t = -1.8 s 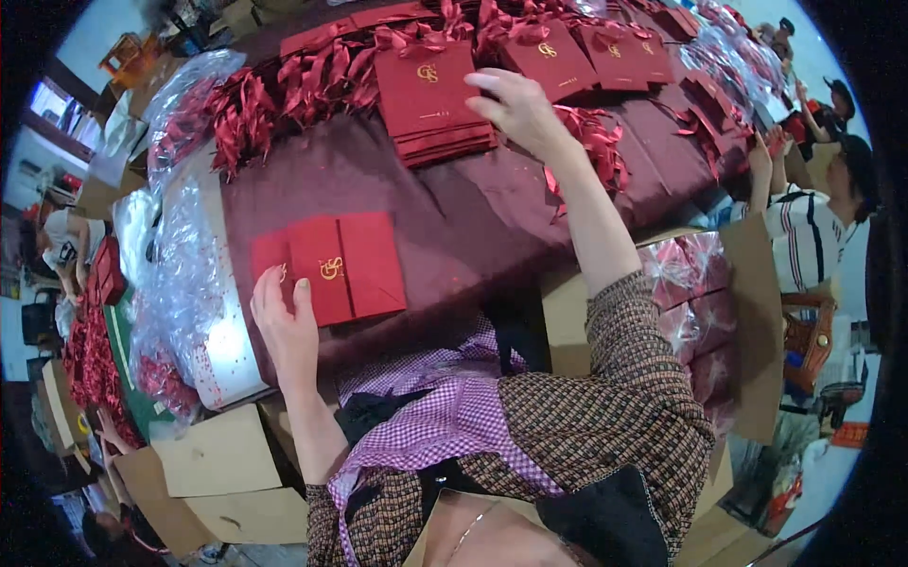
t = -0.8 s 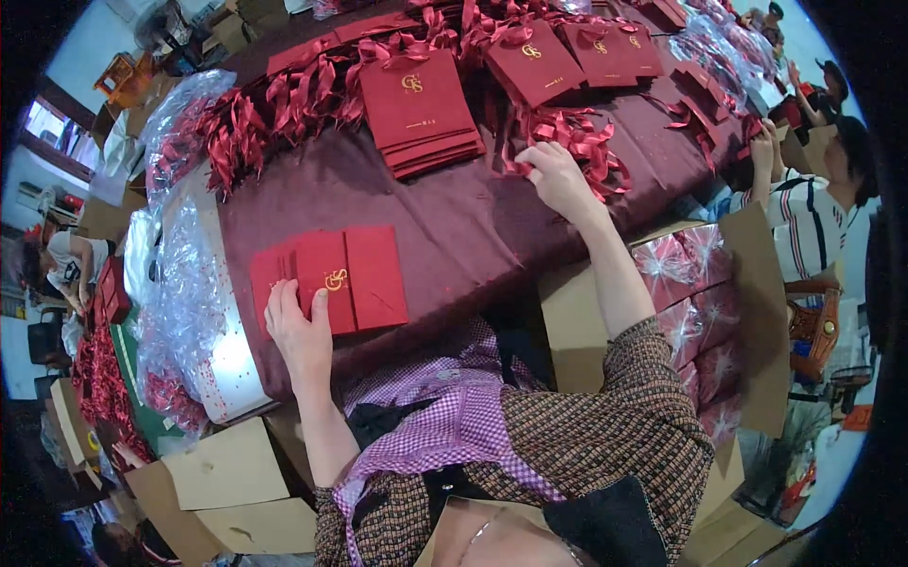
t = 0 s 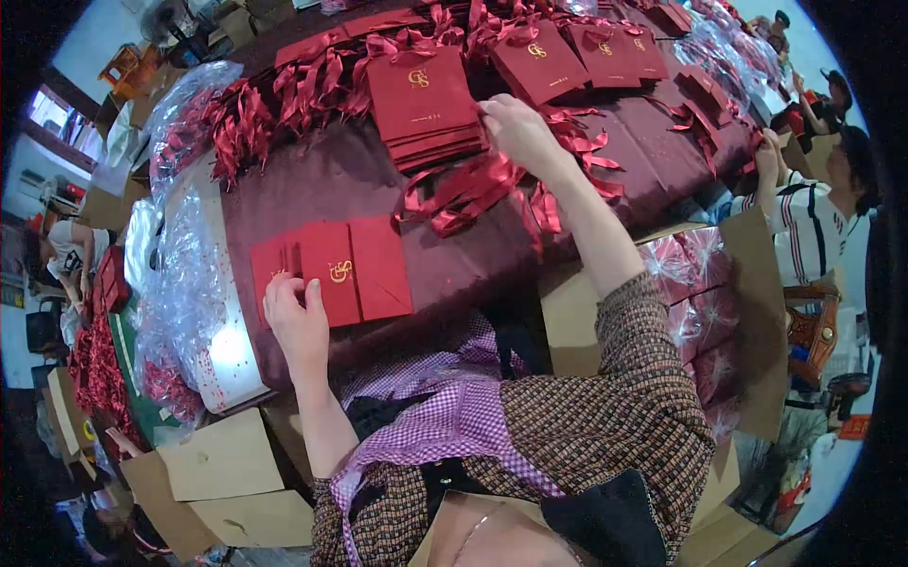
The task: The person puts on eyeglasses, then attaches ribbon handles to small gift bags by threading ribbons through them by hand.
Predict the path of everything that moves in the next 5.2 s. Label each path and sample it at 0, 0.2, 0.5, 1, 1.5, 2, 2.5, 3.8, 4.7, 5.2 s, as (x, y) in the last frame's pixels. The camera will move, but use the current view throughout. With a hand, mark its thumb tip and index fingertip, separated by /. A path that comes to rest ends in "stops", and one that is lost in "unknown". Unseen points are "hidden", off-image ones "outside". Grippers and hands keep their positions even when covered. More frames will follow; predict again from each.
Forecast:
red gift bag with gold logo: (356, 269) (356, 269) (356, 269) (356, 269) (353, 274) (338, 272) (350, 266) (364, 284) (368, 300) (384, 304)
red satin ribbon: hidden hidden (491, 109) (403, 184) (409, 179) (387, 228) (406, 300) (426, 292) hidden hidden
left hand: (312, 283)/(300, 287) (309, 289)/(297, 293) (308, 291)/(298, 296) (307, 288)/(301, 295) (301, 282)/(292, 283) (377, 260)/(387, 243) (383, 279)/(366, 253) (314, 270)/(299, 268) (316, 274)/(309, 263) (322, 280)/(315, 265)
right hand: (483, 127)/(475, 114) (501, 124)/(496, 119) (507, 114)/(505, 105) (428, 171)/(407, 157) (425, 162)/(387, 162) (402, 215)/(369, 204) (404, 279)/(365, 241) (337, 254)/(337, 243) (331, 258)/(333, 251) (330, 264)/(334, 260)

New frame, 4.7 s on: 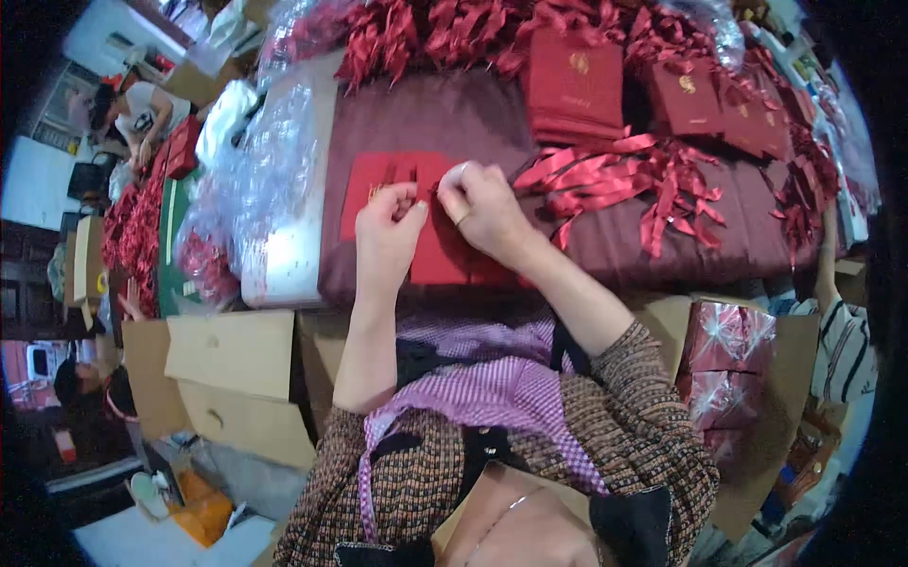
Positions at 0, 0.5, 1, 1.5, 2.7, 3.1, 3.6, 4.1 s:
red gift bag with gold logo: (457, 248) (473, 258) (478, 245) (477, 257) (458, 221) (452, 208) stops
red satin ribbon: hidden hidden (504, 263) (492, 256) (463, 187) (464, 176) (457, 177) (469, 169)
left hand: (421, 203)/(416, 190) (427, 211)/(425, 194) (430, 214)/(433, 198) (436, 220)/(440, 214) (423, 228)/(414, 223) (417, 217)/(408, 215) (398, 224)/(389, 219) (397, 225)/(393, 220)
right hand: (443, 193)/(449, 188) (444, 199)/(449, 196) (450, 215)/(455, 199) (454, 209)/(445, 200) (477, 182)/(479, 143) (512, 232)/(515, 224) (517, 219)/(516, 200) (526, 179)/(526, 170)

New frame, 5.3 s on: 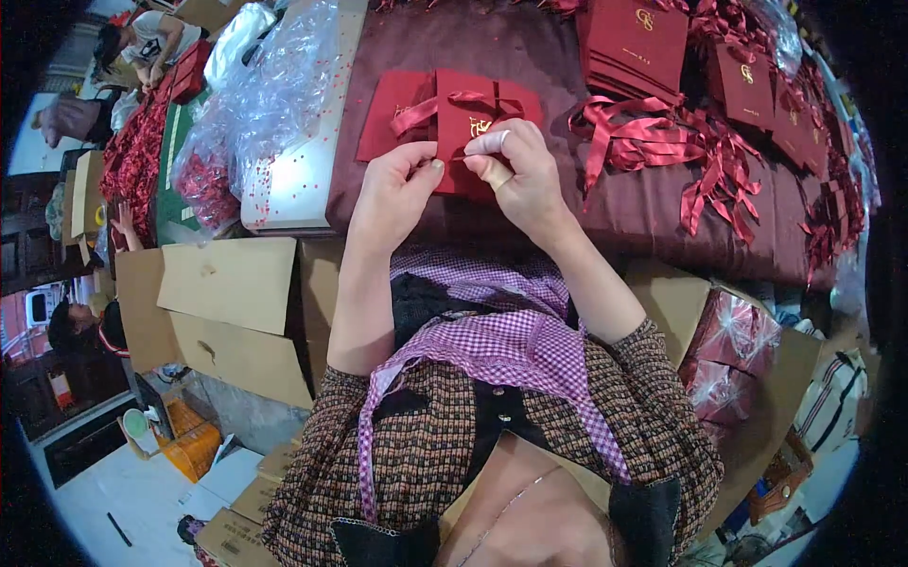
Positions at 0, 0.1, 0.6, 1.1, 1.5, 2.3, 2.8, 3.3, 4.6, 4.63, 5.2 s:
red gift bag with gold logo: (485, 128) (485, 127) (488, 123) (490, 125) (496, 131) (491, 130) (489, 157) (512, 268) (512, 214) (504, 211) (477, 178)
red satin ribbon: (490, 102) (489, 102) (492, 100) (484, 104) (483, 104) (494, 93) (495, 122) (480, 143) (425, 143) (420, 141) (407, 119)
red satin ribbon: hidden hidden hidden hidden hidden hidden hidden hidden (626, 140) (626, 140) (605, 145)
left hand: (440, 164)/(447, 151) (440, 164)/(445, 152) (445, 164)/(446, 148) (449, 169)/(449, 157) (446, 172)/(448, 161) (439, 166)/(444, 147) (424, 180)/(430, 177) (434, 221)/(461, 210) (447, 184)/(446, 166) (439, 180)/(435, 165) (421, 152)/(421, 134)
right hand: (467, 164)/(478, 153) (465, 162)/(476, 152) (470, 162)/(476, 154) (471, 164)/(478, 158) (468, 168)/(477, 162) (469, 163)/(481, 160) (470, 204)/(470, 174) (467, 246)/(471, 219) (508, 144)/(499, 132) (513, 136)/(501, 118) (594, 197)/(588, 181)

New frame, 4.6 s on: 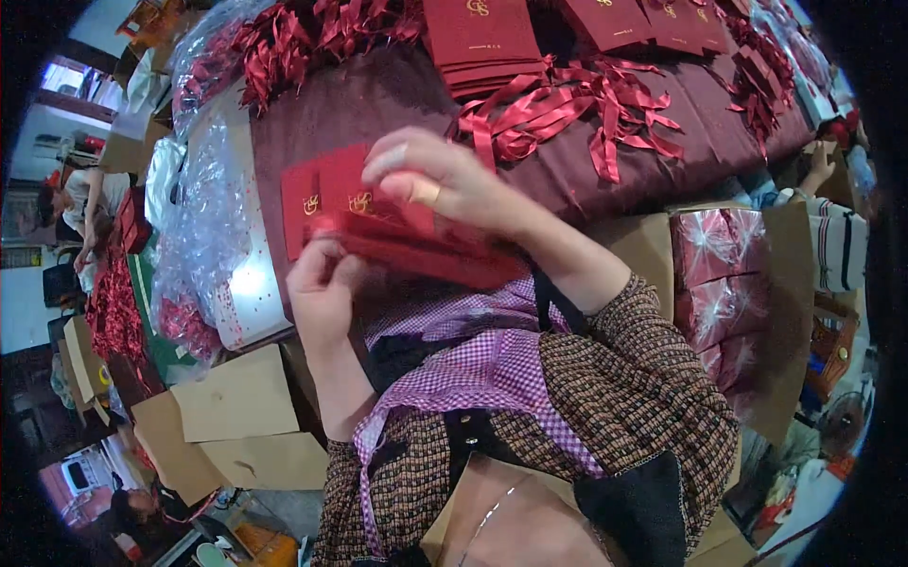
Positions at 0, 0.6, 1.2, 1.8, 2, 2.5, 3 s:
red gift bag with gold logo: (423, 252) (391, 233) (390, 232) (393, 247) (399, 254) (397, 270) (371, 204)
red satin ribbon: (326, 227) (311, 210) (319, 206) (323, 206) (325, 206) hidden hidden
red satin ribbon: (480, 139) (488, 147) (462, 168) (453, 176) (457, 177) (482, 198) (455, 211)
left hand: (356, 252)/(348, 241) (334, 234)/(330, 217) (342, 228)/(335, 212) (353, 225)/(340, 208) (353, 225)/(342, 206) (359, 232)/(342, 214) (312, 193)/(297, 183)
right hand: (386, 192)/(372, 180) (506, 197)/(493, 186) (379, 209)/(372, 193) (368, 211)/(371, 202) (369, 211)/(371, 206) (371, 227)/(371, 214) (590, 260)/(596, 229)

